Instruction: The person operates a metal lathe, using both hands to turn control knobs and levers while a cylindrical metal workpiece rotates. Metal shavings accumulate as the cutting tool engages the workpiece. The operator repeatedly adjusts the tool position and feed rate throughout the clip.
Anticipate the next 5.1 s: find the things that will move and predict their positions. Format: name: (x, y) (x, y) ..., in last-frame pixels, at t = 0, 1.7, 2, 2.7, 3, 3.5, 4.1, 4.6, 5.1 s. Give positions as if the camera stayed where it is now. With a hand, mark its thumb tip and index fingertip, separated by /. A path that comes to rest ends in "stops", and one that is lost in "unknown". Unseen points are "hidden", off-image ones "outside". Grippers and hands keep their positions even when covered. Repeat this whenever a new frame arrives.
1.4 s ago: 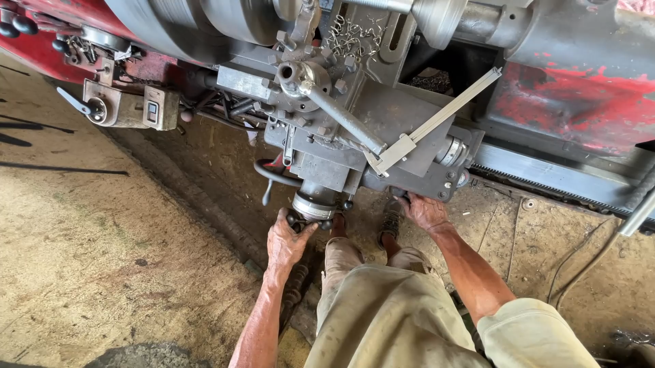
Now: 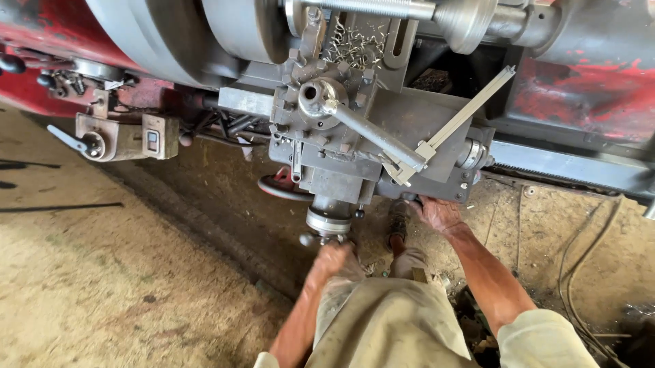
cross-slide ball crank with silver dial: (327, 232) (337, 237) (344, 230) (364, 237) (368, 236) (378, 237) (376, 241) (380, 241) (382, 245)
red-spoked carriage handwheel: (287, 188) (299, 195) (303, 190) (318, 198) (322, 193) (327, 193) (327, 196) (324, 196) (329, 200)
feed lever with black ball knob: (408, 196) (471, 220) stops
left hand: (344, 260)/(343, 259) (318, 216)/(326, 211) (277, 202)/(282, 198) (339, 213)/(346, 208) (313, 208)/(313, 216) (347, 209)/(342, 193) (302, 189)/(310, 185) (299, 184)/(300, 188) (326, 212)/(342, 221)
right hand: (409, 201)/(418, 196) (336, 258)/(340, 252) (330, 251)/(326, 243) (344, 265)/(335, 256) (339, 249)/(342, 268) (389, 250)/(380, 269) (351, 244)/(349, 255) (349, 251)/(352, 262) (375, 271)/(369, 258)

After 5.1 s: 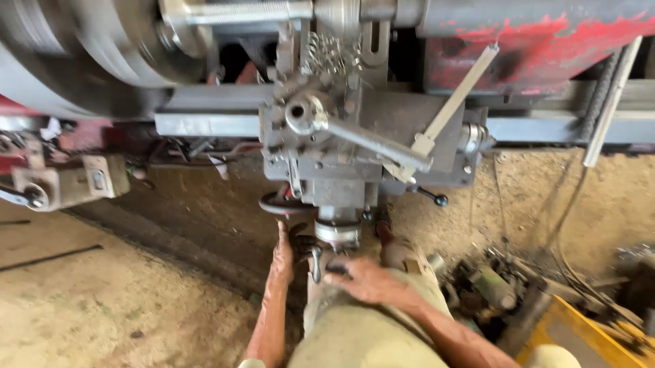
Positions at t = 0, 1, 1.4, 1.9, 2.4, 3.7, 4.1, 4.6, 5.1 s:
feed lever with black ball knob: (440, 200) (440, 200) (440, 200) (440, 200) (414, 190) (414, 190) (407, 186) (411, 186) (416, 190)
compound slide knob with silver collar: (476, 138) (485, 122) (476, 128) (467, 139) stops
left hand: (279, 222)/(303, 226) (339, 254)/(328, 263) (340, 254)/(335, 259) (343, 252)/(334, 250) (342, 253)/(333, 253) (343, 251)/(332, 255) (350, 257)/(324, 252) (355, 255)/(327, 252) (357, 253)/(327, 249)
right hand: (330, 274)/(329, 260) (490, 138)/(486, 130) (483, 148)/(485, 146) (430, 226)/(440, 218) (436, 197)/(441, 199) (438, 180)/(441, 185) (431, 174)/(433, 182) (433, 171)/(439, 181) (417, 198)/(432, 196)

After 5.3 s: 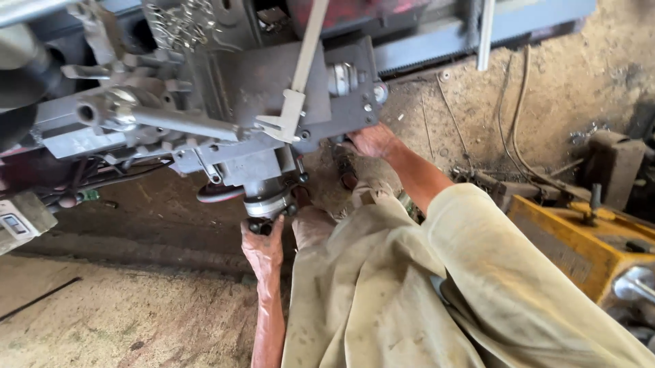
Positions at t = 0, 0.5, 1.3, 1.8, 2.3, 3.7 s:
cross-slide ball crank with silver dial: (267, 215) (263, 215) (260, 216) (258, 217) (254, 217) (242, 220)
feed lever with black ball knob: (338, 138) (326, 142) (333, 139) (332, 140) (325, 142) (324, 142)
left hand: (282, 214)/(257, 221) (273, 219)/(249, 225) (269, 220)/(250, 225) (266, 221)/(248, 226) (263, 222)/(247, 227) (249, 224)/(228, 231)
right hand: (337, 143)/(353, 136) (321, 147)/(332, 134) (334, 145)/(339, 133) (336, 147)/(343, 137) (323, 147)/(331, 138) (322, 148)/(323, 138)

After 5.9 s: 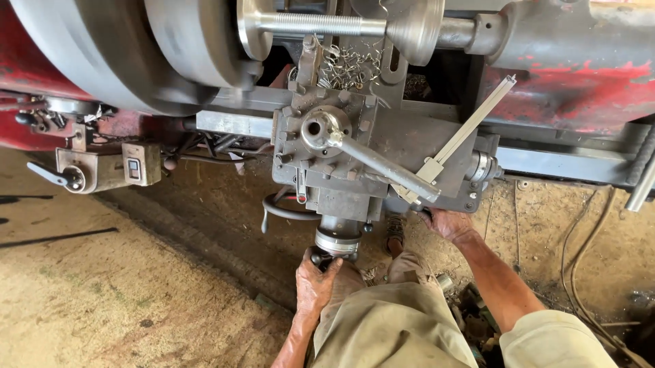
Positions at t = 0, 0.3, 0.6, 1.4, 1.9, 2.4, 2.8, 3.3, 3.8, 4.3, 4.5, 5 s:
cross-slide ball crank with silver dial: (334, 251) (336, 250) (336, 250) (332, 252) (330, 251) (330, 251) (330, 251) (330, 250) (328, 250) (329, 249) (327, 249) (319, 247)
feed lever with black ball knob: (423, 211) (421, 208) (420, 207) (417, 211) (415, 210) (413, 209) (411, 207) (411, 208) (411, 208) (410, 207) (409, 206) (403, 206)
left hand: (341, 258)/(324, 252) (343, 258)/(326, 253) (345, 256)/(324, 255) (341, 256)/(322, 253) (340, 256)/(320, 255) (340, 256)/(320, 255) (341, 256)/(321, 255) (339, 255)/(320, 254) (340, 255)/(319, 252) (338, 255)/(320, 254) (333, 259)/(320, 257) (308, 265)/(308, 268)
right hand: (416, 212)/(423, 212) (448, 205)/(447, 196) (421, 212)/(430, 206) (413, 214)/(421, 206) (410, 213)/(417, 203) (411, 217)/(417, 206) (411, 214)/(416, 203) (411, 215)/(416, 204) (410, 216)/(416, 207) (410, 213)/(416, 205) (408, 212)/(415, 203) (405, 212)/(412, 202)

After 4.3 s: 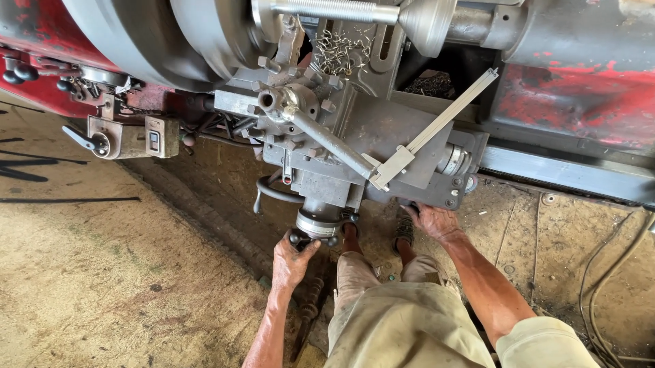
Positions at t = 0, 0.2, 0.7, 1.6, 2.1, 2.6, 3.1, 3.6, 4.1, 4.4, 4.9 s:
cross-slide ball crank with silver dial: (315, 233) (314, 234) (311, 232) (311, 229) (311, 229) (311, 229) (311, 229) (331, 241) (345, 240) (351, 246) (356, 248)
red-spoked carriage handwheel: (285, 189) (285, 189) (285, 189) (269, 180) (287, 189) (289, 187) (303, 190) (304, 196) (314, 195) (316, 198) (318, 199)
feed lever with black ball knob: (405, 202) (403, 201) (401, 202) (390, 195) (471, 233) stops
left hand: (322, 239)/(306, 237) (318, 243)/(307, 240) (298, 248)/(298, 251) (288, 204)/(294, 198) (278, 191)/(279, 182) (284, 186)/(286, 183) (280, 201)/(285, 200) (288, 200)/(286, 202) (301, 195)/(298, 194) (348, 225)/(352, 217) (296, 207)/(295, 212)
right hand: (404, 209)/(412, 202) (401, 207)/(410, 198) (402, 208)/(411, 199) (372, 208)/(395, 191) (416, 190)/(444, 175) (422, 196)/(453, 177) (307, 265)/(323, 256) (308, 254)/(319, 253) (313, 254)/(310, 263) (318, 254)/(313, 269) (358, 255)/(355, 272)

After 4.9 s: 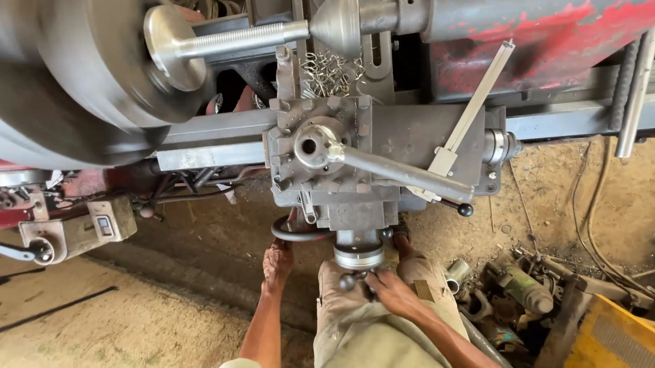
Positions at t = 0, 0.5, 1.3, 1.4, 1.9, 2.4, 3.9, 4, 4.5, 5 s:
feed lever with black ball knob: (465, 210) (465, 210) (452, 177) (452, 176) (441, 170) (425, 175) (412, 202) (415, 201) stops
left hand: (285, 243)/(285, 249) (321, 266)/(330, 264) (367, 283)/(353, 276) (368, 284)/(353, 278) (365, 286)/(352, 285) (367, 289)/(349, 289) (374, 279)/(351, 281) (373, 280)/(350, 281) (367, 281)/(347, 280) (364, 280)/(346, 283)
right hand: (364, 277)/(368, 296) (349, 312)/(357, 309) (440, 218)/(458, 213) (437, 215)/(454, 209) (450, 176)/(464, 178) (470, 158)/(480, 161) (436, 211)/(446, 208) (436, 212)/(445, 207) (435, 213)/(443, 206) (430, 213)/(437, 201)

